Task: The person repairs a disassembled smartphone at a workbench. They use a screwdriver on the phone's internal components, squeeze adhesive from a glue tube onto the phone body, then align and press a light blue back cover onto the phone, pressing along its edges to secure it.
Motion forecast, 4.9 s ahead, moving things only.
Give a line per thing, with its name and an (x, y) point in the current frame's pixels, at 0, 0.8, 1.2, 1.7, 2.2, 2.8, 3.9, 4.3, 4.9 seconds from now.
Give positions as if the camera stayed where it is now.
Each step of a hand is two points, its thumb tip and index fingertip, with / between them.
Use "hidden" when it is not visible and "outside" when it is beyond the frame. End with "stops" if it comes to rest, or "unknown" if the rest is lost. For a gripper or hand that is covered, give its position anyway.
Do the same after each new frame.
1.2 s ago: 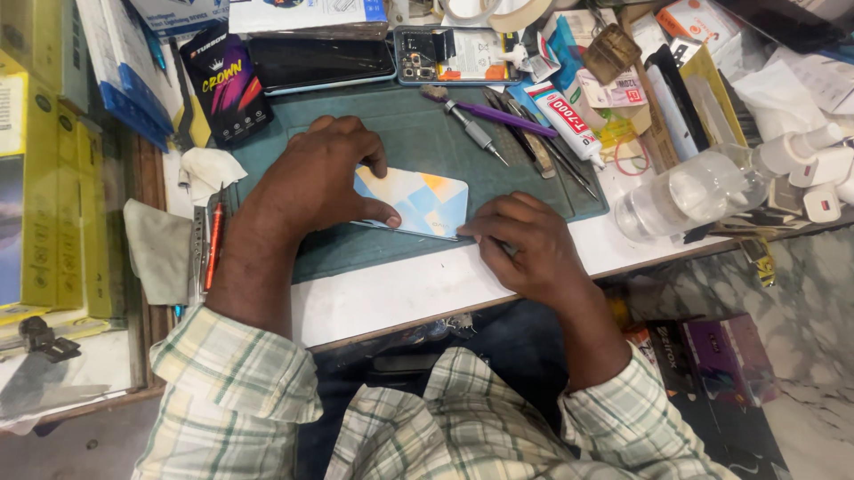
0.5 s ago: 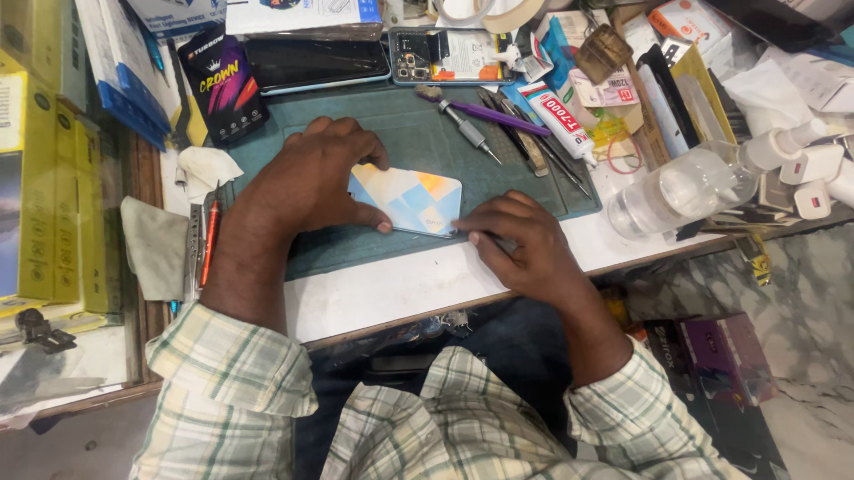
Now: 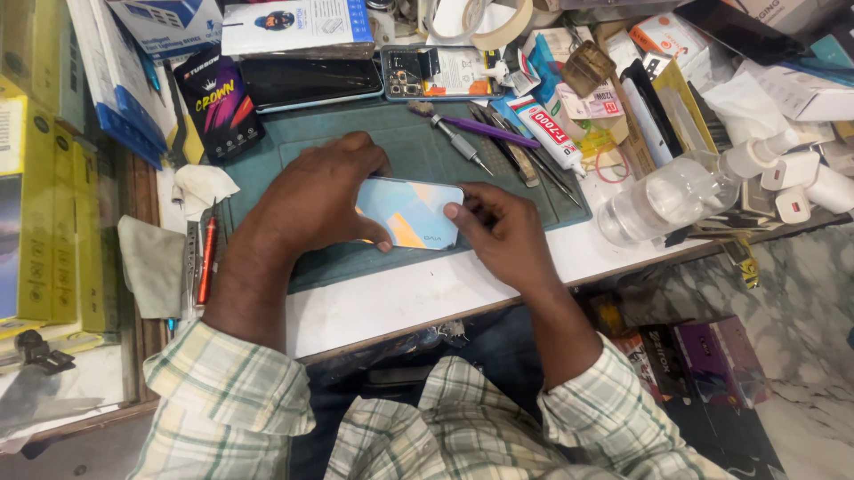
smartphone with light blue back cover: (395, 212) (407, 214) (408, 212) (415, 184) (415, 175) (413, 176) (419, 178) (416, 179) (391, 175)
left hand: (381, 248)/(383, 178) (371, 213)/(364, 196) (357, 211)/(353, 194) (382, 151)/(380, 145) (389, 125)/(398, 117) (395, 128)/(397, 117) (392, 127)/(398, 122) (389, 124)/(392, 126) (351, 109)/(359, 104)
right hand: (452, 212)/(455, 191) (473, 210)/(471, 188) (471, 210)/(469, 188) (479, 212)/(482, 190) (472, 212)/(477, 197) (472, 212)/(478, 195) (474, 210)/(470, 194) (480, 209)/(471, 192) (431, 252)/(427, 204)

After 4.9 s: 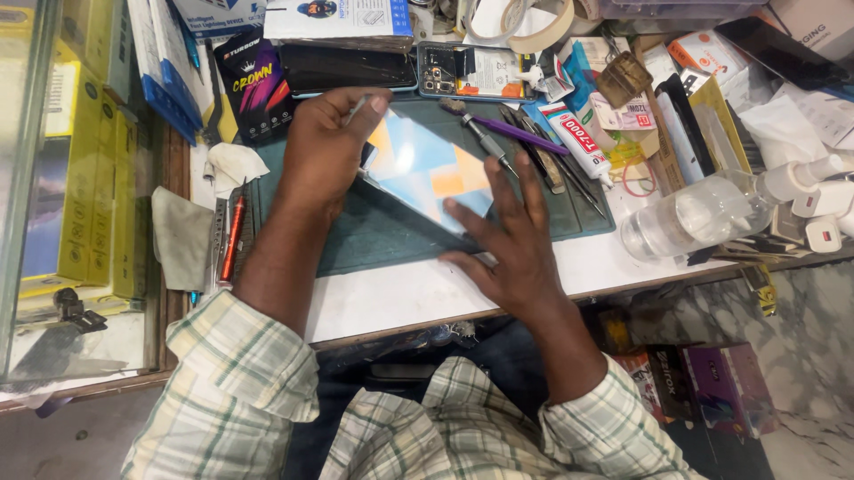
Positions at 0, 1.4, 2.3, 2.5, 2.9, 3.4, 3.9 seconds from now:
smartphone with light blue back cover: (420, 171) (472, 198) (477, 180) (475, 176) (467, 185) (453, 193) (451, 192)
left hand: (387, 102)/(394, 99) (461, 204)/(445, 162) (425, 154)/(427, 71) (425, 153)/(434, 88) (420, 134)/(445, 119) (424, 134)/(428, 147) (422, 134)/(420, 145)
right hand: (454, 251)/(456, 202) (488, 227)/(484, 192) (488, 232)/(470, 199) (483, 237)/(467, 201) (471, 240)/(457, 208) (465, 250)/(448, 219) (470, 244)/(468, 197)

